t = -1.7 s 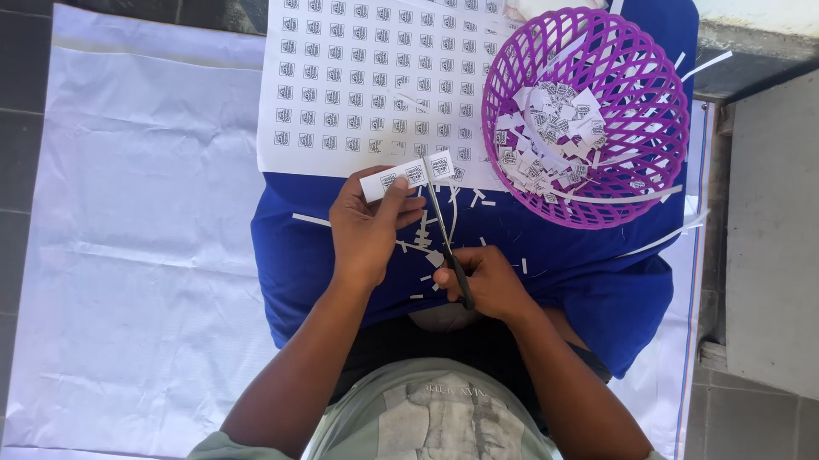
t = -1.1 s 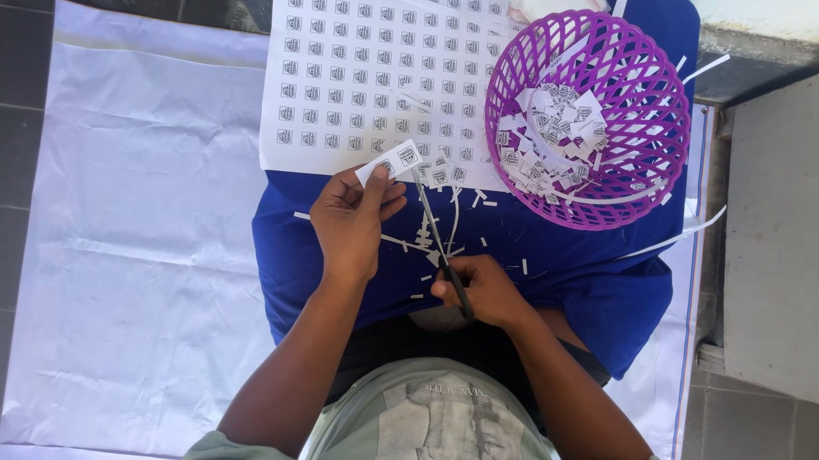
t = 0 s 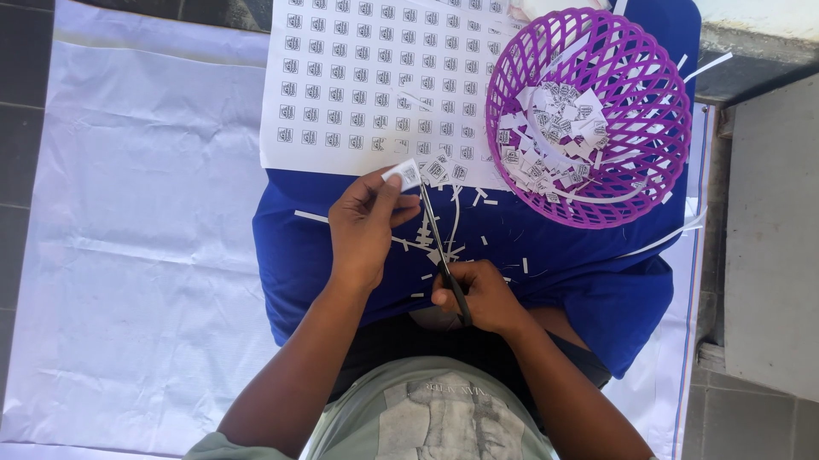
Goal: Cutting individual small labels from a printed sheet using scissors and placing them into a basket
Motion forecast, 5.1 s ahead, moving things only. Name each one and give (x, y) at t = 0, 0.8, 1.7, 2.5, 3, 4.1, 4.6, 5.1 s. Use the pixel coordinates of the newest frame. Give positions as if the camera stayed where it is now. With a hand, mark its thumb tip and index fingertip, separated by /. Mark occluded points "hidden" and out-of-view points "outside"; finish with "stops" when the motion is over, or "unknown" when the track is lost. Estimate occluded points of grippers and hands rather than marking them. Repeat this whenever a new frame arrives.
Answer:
black-handled scissors: (442, 258) (466, 273) (491, 295) (499, 289) stops
white printed label strip piece: (402, 176) (441, 223) (468, 230) (488, 234) (490, 239) (480, 226) (493, 238) (492, 242)
left hand: (394, 179)/(399, 171) (444, 224)/(443, 222) (466, 243)/(447, 228) (483, 246)/(471, 227) (479, 248)/(469, 231) (471, 237)/(465, 228) (488, 256)/(477, 244) (486, 256)/(478, 245)
right hand: (432, 298)/(439, 302) (448, 302)/(452, 307) (486, 351)/(482, 337) (489, 347)/(485, 329) (495, 351)/(488, 331) (484, 353)/(473, 318) (484, 369)/(465, 323) (488, 357)/(475, 328)

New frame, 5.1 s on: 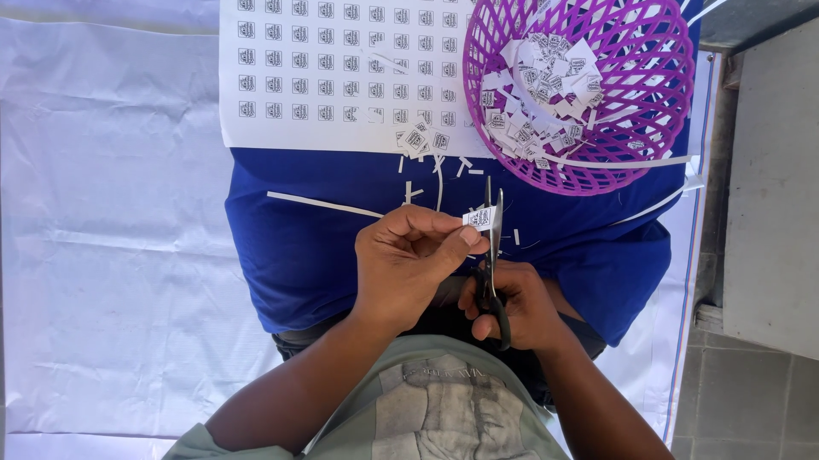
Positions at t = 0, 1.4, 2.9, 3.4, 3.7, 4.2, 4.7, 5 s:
left hand: (472, 236)/(464, 224) (463, 234)/(466, 212) (464, 223)/(469, 216) (469, 229)/(466, 223) (484, 239)/(473, 234) (466, 232)/(463, 227) (472, 236)/(468, 235) (481, 246)/(477, 242)
right hand: (478, 339)/(467, 308) (468, 322)/(467, 307) (458, 330)/(457, 304) (455, 339)/(455, 302) (451, 317)/(463, 303) (458, 307)/(463, 304) (474, 332)/(461, 306) (478, 343)/(461, 312)

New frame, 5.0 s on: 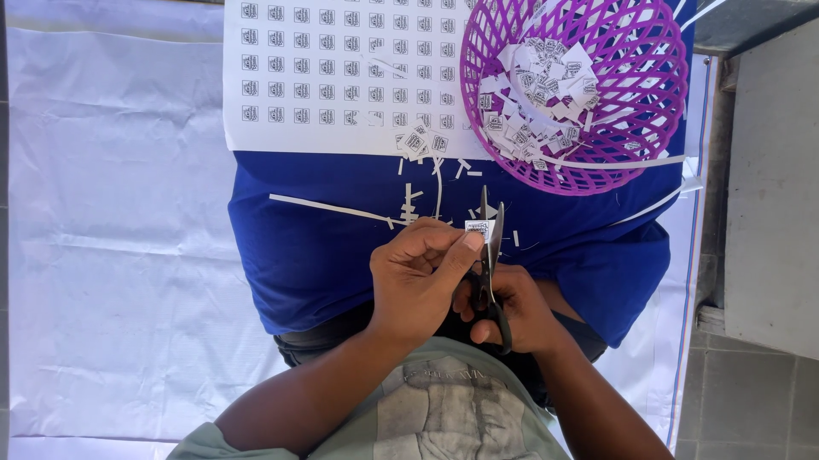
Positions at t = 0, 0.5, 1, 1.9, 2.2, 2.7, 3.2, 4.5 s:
black-handled scissors: (490, 272) (491, 275) (488, 275) (488, 273) (487, 272) (484, 270) (562, 265) (601, 260)
white printed label strip piece: (479, 231) (479, 237) (477, 237) (476, 237) (475, 236) (472, 235) (484, 247) (500, 256)
left hand: (478, 246)/(475, 242) (476, 250)/(473, 244) (475, 250)/(471, 246) (470, 248)/(468, 247) (470, 247)/(469, 246) (470, 247)/(469, 246) (476, 255)/(477, 252) (495, 266)/(495, 256)
right hand: (476, 343)/(459, 312) (477, 346)/(459, 314) (469, 347)/(459, 315) (469, 341)/(464, 318) (467, 339)/(467, 319) (464, 328)/(465, 316) (475, 292)/(480, 292) (496, 266)/(495, 267)

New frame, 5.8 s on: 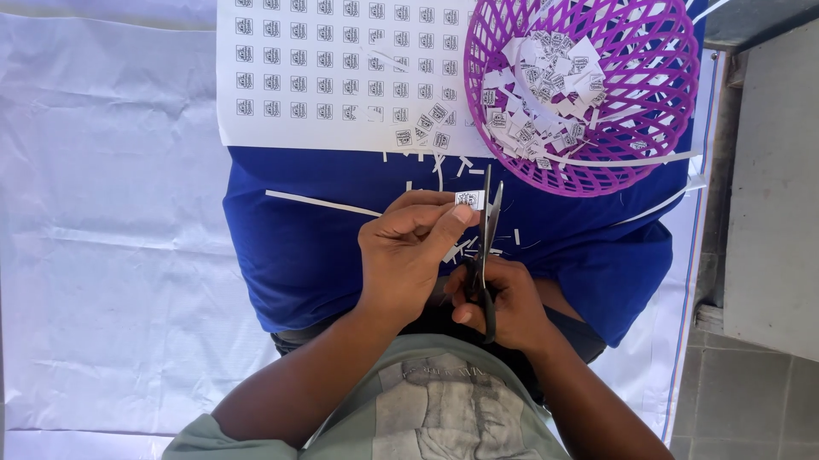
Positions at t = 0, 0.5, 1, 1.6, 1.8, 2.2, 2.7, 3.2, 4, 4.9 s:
black-handled scissors: (484, 258) (483, 258) (475, 260) (484, 259) (483, 259) (482, 260) (510, 258) (496, 282) (485, 276) (488, 255)
white printed label strip piece: (470, 201) (473, 208) (462, 203) (475, 215) (473, 217) (471, 218) (479, 234) hidden hidden hidden
small white printed label: hidden hidden hidden hidden hidden hidden hidden hidden (398, 184) (448, 201)
left hand: (466, 214)/(464, 212) (469, 221)/(466, 218) (457, 217)/(458, 218) (472, 233)/(468, 234) (470, 234)/(467, 235) (469, 235)/(467, 237) (471, 239)/(472, 233) (419, 179)/(398, 143) (394, 198)/(387, 169) (440, 210)/(452, 195)
right hand: (450, 320)/(451, 296) (449, 324)/(453, 298) (446, 329)/(450, 298) (454, 320)/(457, 301) (454, 323)/(457, 302) (453, 324)/(458, 307) (467, 305)/(474, 295) (464, 300)/(476, 295) (460, 292)/(470, 293) (456, 283)/(462, 289)

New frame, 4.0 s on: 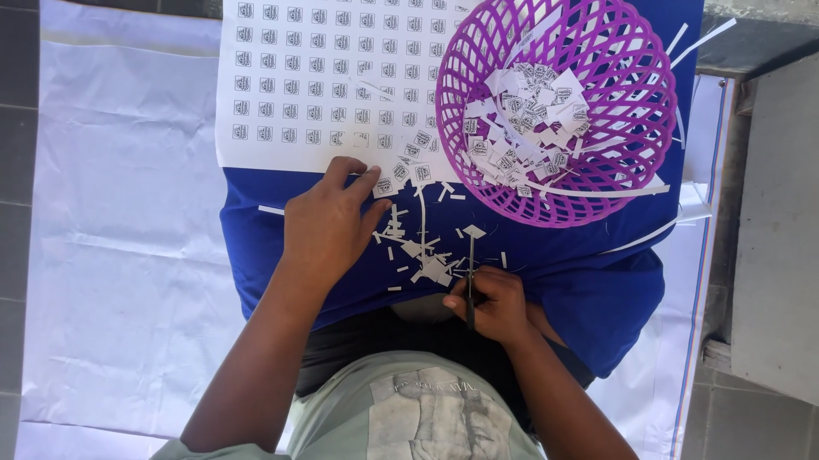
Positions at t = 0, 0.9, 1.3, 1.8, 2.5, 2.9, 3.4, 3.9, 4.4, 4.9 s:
black-handled scissors: (471, 281) (472, 260) (465, 273) (490, 276) (475, 291) stops
small white printed label: (383, 187) (424, 205) (421, 216) (446, 229) (439, 227) (436, 229) (443, 225) (440, 227) stops
left hand: (379, 200)/(372, 171) (414, 214)/(429, 199) (402, 204)/(421, 196) (431, 236)/(422, 174) (426, 234)/(407, 183) (425, 238)/(404, 185) (431, 246)/(412, 186) (431, 244)/(405, 193) (429, 243)/(403, 195) (436, 247)/(410, 203)
right hand: (445, 296)/(455, 298) (438, 287)/(446, 293) (439, 292)/(445, 300) (460, 327)/(459, 305) (448, 349)/(451, 321) (448, 341)/(457, 324) (453, 339)/(463, 331) (453, 348)/(464, 343) (452, 342)/(464, 338) (453, 343)/(464, 334)

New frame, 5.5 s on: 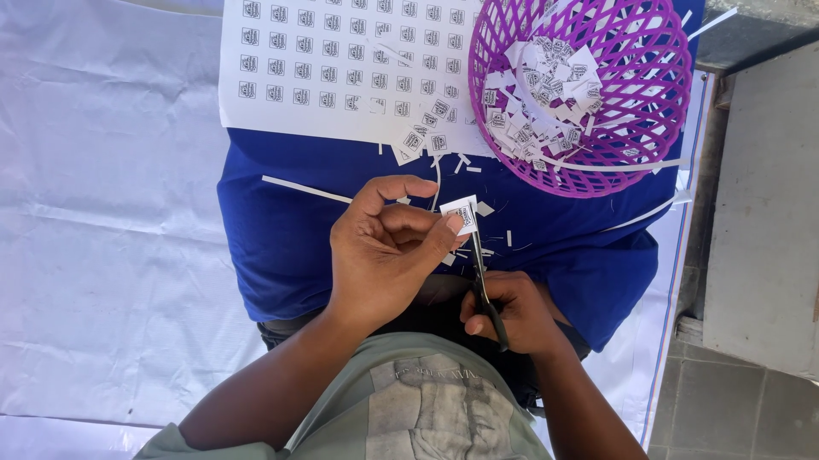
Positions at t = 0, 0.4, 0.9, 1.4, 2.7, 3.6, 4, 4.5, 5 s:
small white printed label: (459, 215) (461, 221) (464, 226) (467, 232) (461, 226) (453, 220) (460, 215) (456, 212) (461, 217)
left hand: (452, 229)/(428, 192) (457, 233)/(433, 196) (458, 236)/(438, 199) (462, 241)/(446, 208) (456, 232)/(449, 218) (451, 226)/(446, 217) (456, 228)/(449, 222) (456, 226)/(451, 221) (459, 231)/(450, 232)

